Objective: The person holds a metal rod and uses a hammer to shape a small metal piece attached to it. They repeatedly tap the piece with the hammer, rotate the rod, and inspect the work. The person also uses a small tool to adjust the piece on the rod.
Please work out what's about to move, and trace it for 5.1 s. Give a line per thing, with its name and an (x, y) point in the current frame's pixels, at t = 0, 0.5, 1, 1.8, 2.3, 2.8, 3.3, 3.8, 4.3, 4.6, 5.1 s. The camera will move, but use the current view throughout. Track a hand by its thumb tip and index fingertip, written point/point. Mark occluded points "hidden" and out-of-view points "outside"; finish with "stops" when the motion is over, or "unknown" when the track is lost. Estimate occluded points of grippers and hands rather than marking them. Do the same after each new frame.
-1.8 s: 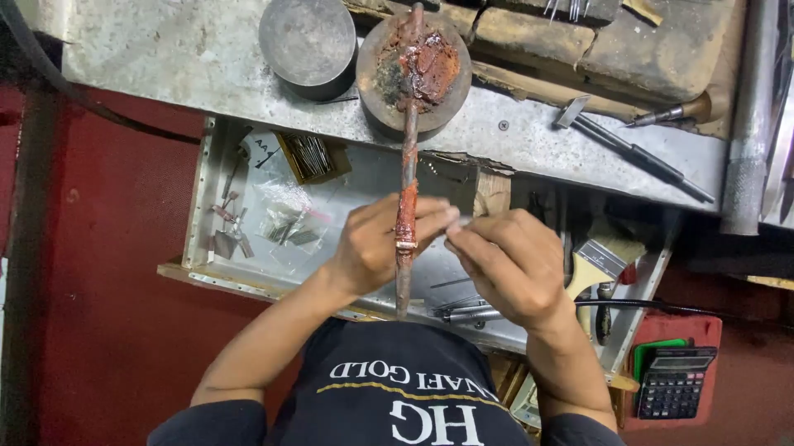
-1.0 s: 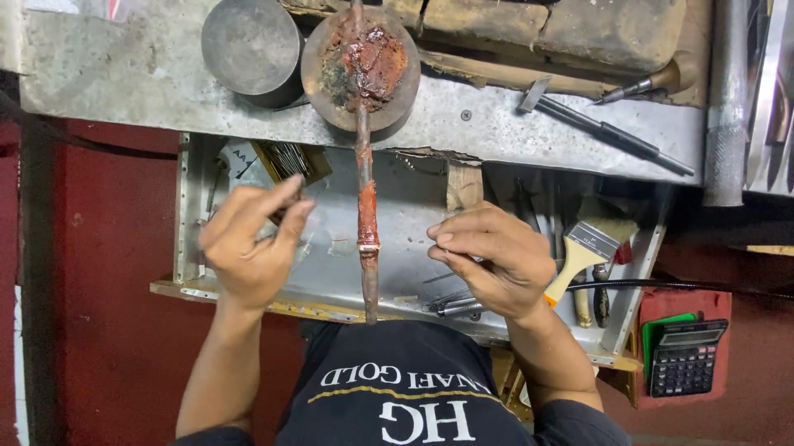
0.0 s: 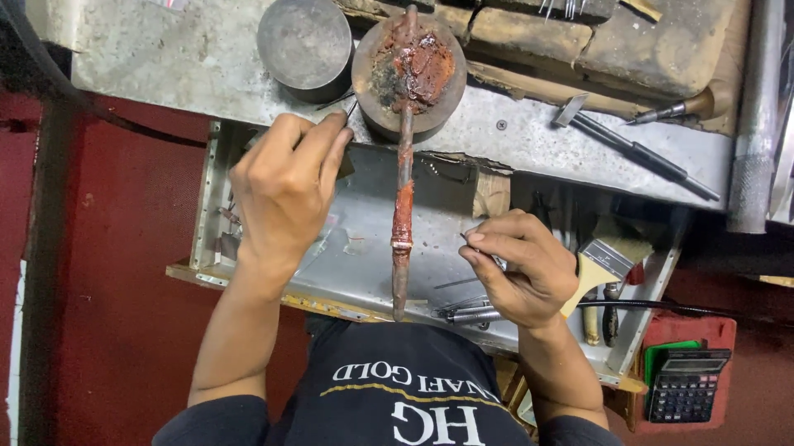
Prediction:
small steel hammer with black grip: (630, 149) (630, 149) (630, 149) (630, 201) (586, 227) (569, 230) (539, 249) (517, 260) (533, 266) (531, 272) (525, 272)
small steel punch: (469, 239) (412, 279) (322, 256) (430, 223) (448, 215) (450, 225) (455, 234) (461, 243) (467, 252) (467, 254) (459, 251)
left hand: (346, 130)/(340, 118) (398, 278)/(409, 280) (330, 259)/(326, 239) (423, 237)/(416, 233) (437, 221)/(389, 230) (435, 229)/(396, 232) (394, 237)/(409, 264) (400, 239)/(409, 265) (407, 241)/(410, 266) (399, 242)/(406, 271) (386, 242)/(397, 275)
right hand: (467, 244)/(469, 240) (426, 290)/(426, 290) (594, 196)/(581, 207) (639, 216)/(652, 204) (596, 235)/(606, 225) (576, 238)/(586, 228) (541, 264)/(545, 253) (520, 270)/(529, 254) (541, 277)/(552, 255) (539, 279)/(547, 260) (536, 282)/(548, 264)

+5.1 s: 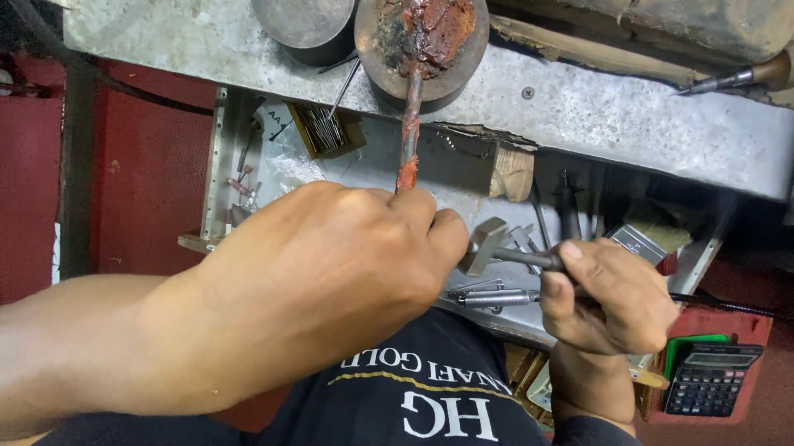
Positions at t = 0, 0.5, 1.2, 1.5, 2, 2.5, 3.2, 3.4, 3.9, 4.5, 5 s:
small steel hammer with black grip: (543, 260) (572, 259) (569, 253) (563, 252) (564, 255) (577, 286) (618, 267) (611, 258) (600, 241) (469, 280) (437, 276)
small steel punch: (468, 235) (459, 231) (452, 197) (452, 199) (459, 239) (458, 253) (431, 208) (423, 195) (423, 180) (395, 180) (382, 178)
left hand: (386, 222)/(396, 259) (375, 226)/(391, 245) (435, 205)/(377, 219) (433, 209)/(376, 222) (375, 222)/(385, 257) (378, 219)/(388, 271) (421, 223)/(378, 225) (417, 213)/(395, 218) (419, 198)/(403, 205) (396, 188)/(411, 185) (382, 185)/(405, 184)
right hand: (555, 271)/(570, 252) (583, 273)/(599, 251) (580, 265)/(595, 244) (575, 264)/(589, 244) (573, 269)/(589, 245) (591, 304)/(601, 279) (626, 275)/(637, 260) (620, 271)/(635, 249) (608, 257)/(625, 235) (472, 281)/(480, 263) (444, 278)/(447, 247)

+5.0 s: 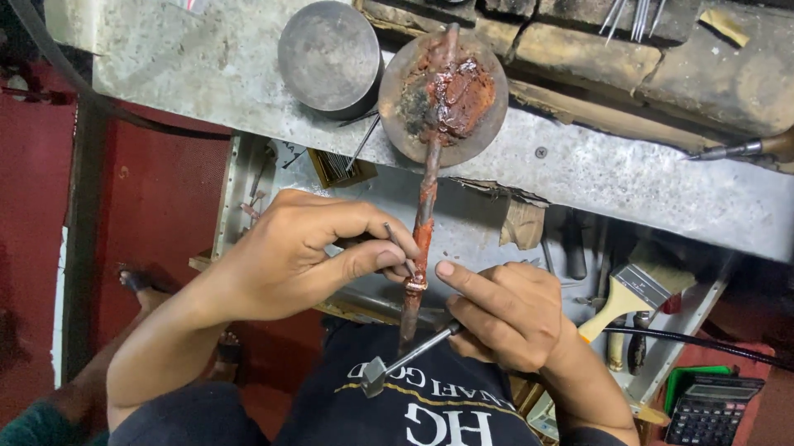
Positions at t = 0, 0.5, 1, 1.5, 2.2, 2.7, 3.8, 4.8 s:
small steel hammer with black grip: (447, 331) (479, 337) (491, 339) (488, 339) (489, 340) (464, 347) (495, 331) (628, 280)
small steel punch: (399, 249) (424, 289) (437, 292) (442, 294) (425, 289) (412, 285) (404, 306) (422, 307)
left hand: (400, 259)/(420, 253) (429, 301)/(424, 290) (429, 295)/(422, 287) (425, 290)/(397, 299) (432, 302)/(425, 306) (412, 290)/(417, 278) (411, 304)/(416, 296) (428, 304)/(433, 289)
right hand: (453, 334)/(456, 301) (478, 341)/(486, 309) (486, 345)/(496, 312) (487, 349)/(494, 313) (487, 349)/(493, 314) (459, 348)/(469, 315) (489, 332)/(499, 303) (621, 281)/(631, 260)

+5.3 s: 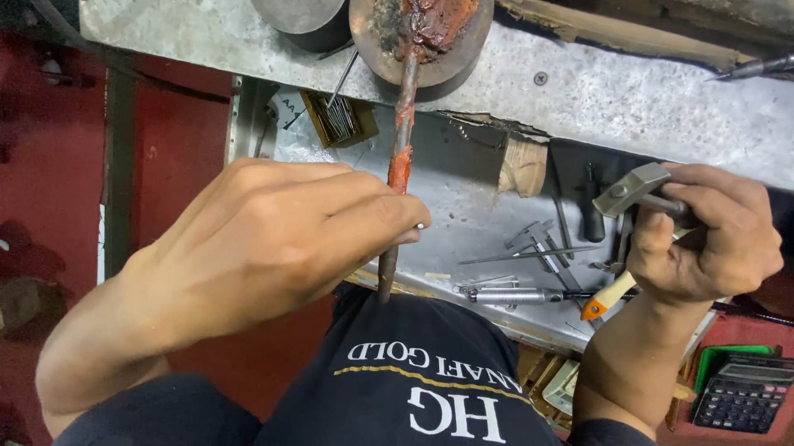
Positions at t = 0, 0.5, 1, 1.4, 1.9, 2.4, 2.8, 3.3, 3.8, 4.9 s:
small steel hammer with black grip: (665, 206) (653, 208) (651, 210) (648, 211) (645, 215) (607, 206) (600, 156) (562, 207) (586, 264) (711, 223)
small steel punch: (418, 225) (417, 233) (375, 222) (383, 209) (396, 201) (418, 188) (420, 178) (422, 220) (426, 246) (369, 223)
left hand: (385, 206)/(397, 223) (373, 210)/(395, 228) (380, 231)/(389, 222) (384, 218)/(391, 209) (396, 221)/(388, 210) (412, 206)/(393, 204) (420, 199)/(396, 203) (421, 226)/(373, 231) (379, 202)/(375, 246) (376, 227)/(376, 219)
right hand: (649, 209)/(672, 190) (644, 212)/(659, 196) (637, 213)/(656, 197) (632, 212)/(652, 197) (632, 214)/(648, 201) (597, 214)/(620, 182) (617, 172)/(617, 143) (560, 223)/(576, 187) (590, 273)/(607, 239) (718, 240)/(732, 218)

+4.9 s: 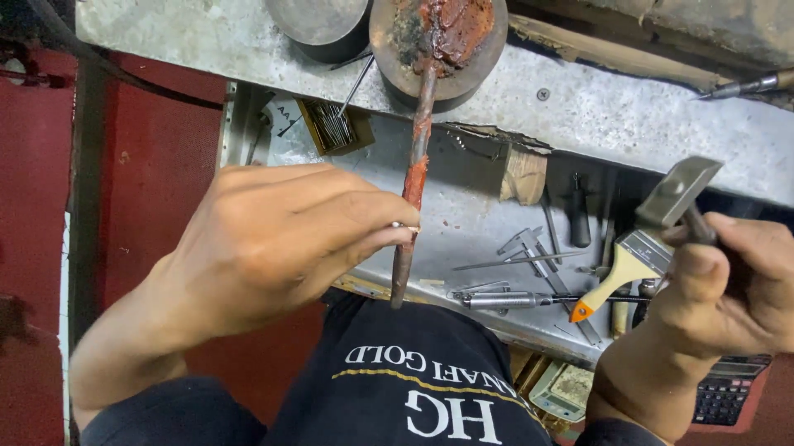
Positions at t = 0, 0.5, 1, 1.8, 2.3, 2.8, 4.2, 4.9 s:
small steel hammer with black grip: (698, 225) (696, 144) (700, 135) stops
small steel punch: (401, 225) (328, 216) (339, 352) (252, 198) hidden hidden hidden hidden
tiny clear plastic bag: hidden hidden (370, 218) (370, 218) (366, 225) (402, 222) (393, 229) (395, 227)
left hand: (409, 229)/(407, 222) (349, 220)/(363, 207) (348, 355)/(365, 345) (257, 203)/(272, 212) (373, 250)/(375, 213) (396, 228)/(399, 228) (390, 222)/(402, 210) (387, 222)/(395, 213)
right hand: (706, 241)/(715, 221) (700, 156)/(727, 149) (599, 244)/(593, 256) (431, 223)/(433, 222) (378, 229)/(382, 226) (404, 229)/(406, 221) (399, 248)/(424, 252) (404, 240)/(421, 255)

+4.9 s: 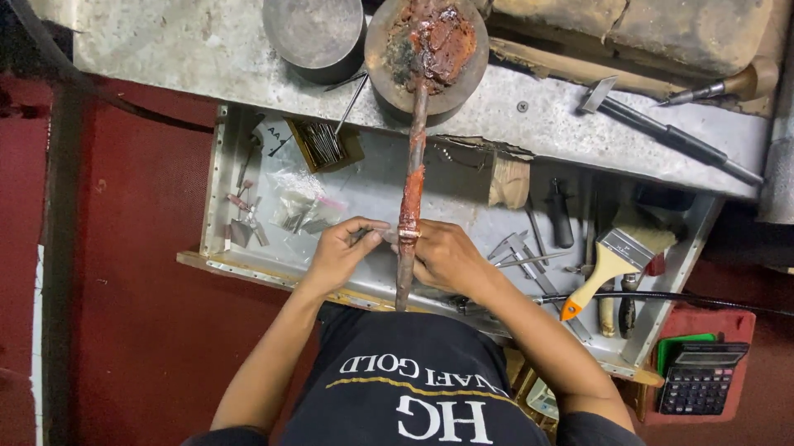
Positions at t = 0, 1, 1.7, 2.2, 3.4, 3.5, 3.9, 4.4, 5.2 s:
tiny clear plastic bag: (390, 234) (390, 236) (396, 248) (391, 247) hidden hidden (366, 241) (349, 242) (349, 242)
left hand: (380, 231)/(388, 222) (384, 233)/(388, 226) (403, 261)/(403, 242) (389, 249)/(402, 231) (398, 252)/(398, 236) (399, 252)/(400, 235) (378, 242)/(378, 231) (386, 251)/(360, 203) (295, 128)/(324, 106)
right hand: (400, 246)/(416, 260) (407, 245)/(424, 255) (397, 254)/(409, 252) (411, 258)/(392, 242) (390, 247)/(384, 243) (389, 249)/(383, 246) (419, 249)/(419, 250) (371, 56)/(370, 54) outside

